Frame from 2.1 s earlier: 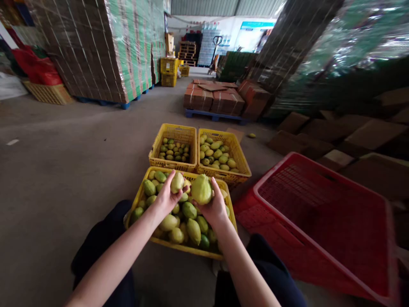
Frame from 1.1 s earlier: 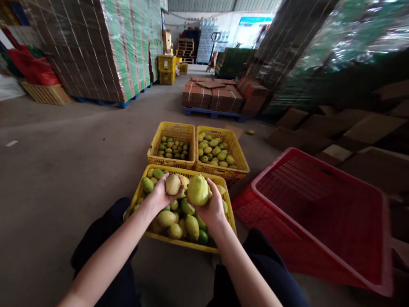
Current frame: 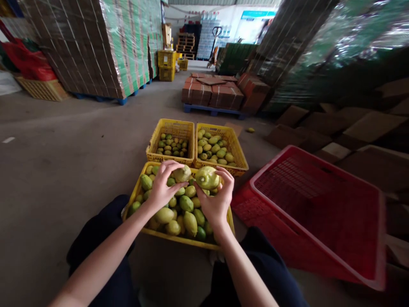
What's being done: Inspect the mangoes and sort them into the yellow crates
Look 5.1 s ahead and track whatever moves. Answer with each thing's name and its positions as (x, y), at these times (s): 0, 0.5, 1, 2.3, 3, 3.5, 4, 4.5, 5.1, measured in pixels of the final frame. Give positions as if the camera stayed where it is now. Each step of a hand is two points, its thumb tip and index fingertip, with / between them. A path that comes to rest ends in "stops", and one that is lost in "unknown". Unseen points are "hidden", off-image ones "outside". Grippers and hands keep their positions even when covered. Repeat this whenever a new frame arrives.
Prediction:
small pale yellow mango: (181, 174) (177, 168) (174, 229) hidden hidden hidden hidden hidden hidden
large yellow-green mango: (207, 177) (201, 177) (233, 178) (213, 146) hidden hidden hidden hidden hidden
large yellow mango: hidden hidden hidden hidden hidden (205, 169) (235, 206) (248, 211) (249, 201)
left hand: (189, 183)/(183, 168) (171, 165)/(174, 160) (197, 223)/(191, 227) (158, 208)/(157, 201) (145, 198)/(144, 192) (154, 203)/(153, 196) (154, 194)/(159, 193) (142, 183)/(148, 180) (138, 187)/(146, 180)
right hand: (198, 183)/(213, 173) (207, 175)/(205, 172) (240, 168)/(228, 168) (220, 151)/(216, 156) (174, 180)/(178, 176) (212, 168)/(205, 168) (239, 190)/(226, 191) (250, 196)/(241, 197) (254, 188)/(244, 186)

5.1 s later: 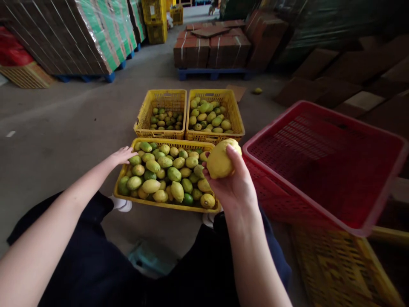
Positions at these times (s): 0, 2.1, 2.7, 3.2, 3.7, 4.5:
large yellow mango: (222, 159) (164, 166) (164, 164) (164, 165) (160, 170) (161, 162)
ridged green and yellow mango: hidden (147, 167) (148, 162) (144, 160) (134, 171) (143, 162)
left hand: (130, 163)/(137, 156) (140, 149)/(150, 148) (143, 148)/(147, 145) (137, 145)/(146, 146) (131, 154)/(136, 157) (140, 146)/(145, 149)
right hand: (225, 144)/(219, 146) (169, 152)/(162, 157) (164, 149)/(163, 154) (167, 145)/(162, 153) (164, 150)/(159, 159) (167, 152)/(162, 154)

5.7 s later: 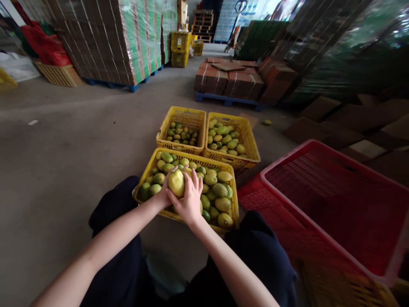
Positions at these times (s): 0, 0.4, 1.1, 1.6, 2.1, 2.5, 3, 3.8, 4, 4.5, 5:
large yellow mango: (188, 174) (170, 166) (172, 170) (176, 166) (177, 169) (177, 171) (154, 162) (162, 170) (178, 194) (234, 137) hidden
ridged green and yellow mango: (176, 182) (191, 174) (193, 171) (204, 172) (208, 175) (205, 177) (182, 205) hidden hidden hidden hidden
left hand: (175, 166)/(185, 163) (161, 148)/(175, 157) (165, 153)/(177, 157) (171, 153)/(182, 153) (170, 157)/(180, 151) (171, 160)/(181, 153) (146, 157)/(153, 150) (158, 163)/(169, 161) (180, 184)/(187, 189) (225, 135)/(223, 138) (154, 181)/(151, 182)
right hand: (167, 189)/(178, 170) (183, 180)/(196, 163) (186, 176)/(200, 164) (211, 162)/(202, 163) (223, 166)/(206, 165) (225, 168)/(206, 170) (186, 186)/(186, 193) (204, 197)/(203, 197) (226, 203)/(222, 203) (238, 213)/(230, 220) (206, 233)/(203, 223)

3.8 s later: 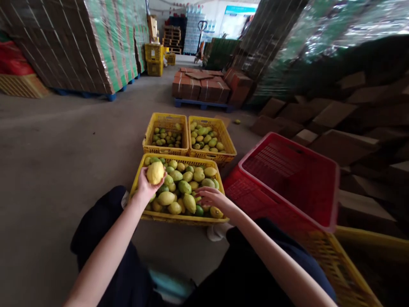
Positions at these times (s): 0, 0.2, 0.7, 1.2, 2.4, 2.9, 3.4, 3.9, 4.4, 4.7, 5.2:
large yellow mango: (155, 173) (173, 194) (214, 136) hidden hidden hidden hidden hidden hidden hidden hidden
large green mango: hidden hidden hidden hidden hidden (179, 190) (234, 202) (234, 203) (228, 202) (223, 197) (215, 191)
left hand: (150, 167)/(160, 164) (173, 184)/(180, 188) (206, 135)/(205, 138) (147, 186)/(145, 188) (134, 203)/(138, 191) (185, 189)/(183, 184) (170, 186)/(171, 179) (168, 178)/(164, 173) (163, 183)/(165, 173) (158, 192)/(168, 187) (180, 170)/(176, 163)
right hand: (197, 192)/(196, 193) (216, 193)/(213, 195) (227, 200)/(222, 208) (203, 224)/(199, 216) (179, 216)/(178, 210) (188, 183)/(174, 183) (240, 195)/(233, 189) (237, 194)/(229, 189) (231, 192)/(224, 187) (228, 188)/(221, 183) (211, 184)/(215, 183)

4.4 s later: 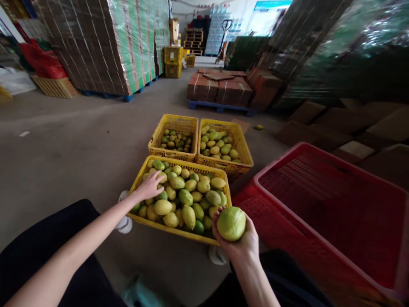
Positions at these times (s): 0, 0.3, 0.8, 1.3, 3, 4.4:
large green mango: (231, 223) (225, 216) (215, 209) hidden (202, 171) hidden
small yellow-green mango: hidden hidden (173, 170) (170, 177) (181, 167) (183, 167)
left hand: (162, 188)/(165, 178) (155, 197)/(167, 193) (176, 178)/(174, 169) (172, 163)/(176, 174) (176, 162)/(179, 160) (190, 175)/(182, 161)
right hand: (236, 212)/(228, 204) (232, 206)/(225, 199) (210, 199)/(217, 198) unknown

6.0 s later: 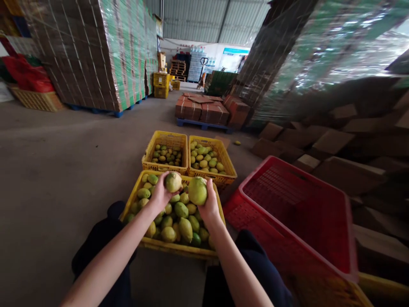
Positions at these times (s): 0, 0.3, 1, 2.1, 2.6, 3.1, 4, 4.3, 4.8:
large green mango: (197, 191) (192, 194) (189, 225) hidden hidden hidden hidden hidden hidden
small yellow-green mango: (173, 182) (173, 187) (213, 191) (177, 276) hidden hidden hidden hidden hidden
oblong yellow-green mango: hidden hidden hidden hidden hidden hidden (203, 204) (213, 197) (210, 198)
left hand: (170, 170)/(177, 174) (170, 169)/(180, 173) (199, 216)/(197, 227) (148, 194)/(151, 193) (151, 200)/(153, 201) (151, 233)/(148, 226) (160, 217)/(156, 215) (163, 223)/(163, 221) (166, 215)/(165, 204)
right hand: (204, 177)/(200, 181) (199, 180)/(193, 187) (219, 182)/(214, 182) (164, 257)/(168, 265) (198, 193)/(199, 194) (193, 227)/(193, 219) (203, 189)/(200, 193) (215, 184)/(212, 186) (206, 193)/(209, 190)

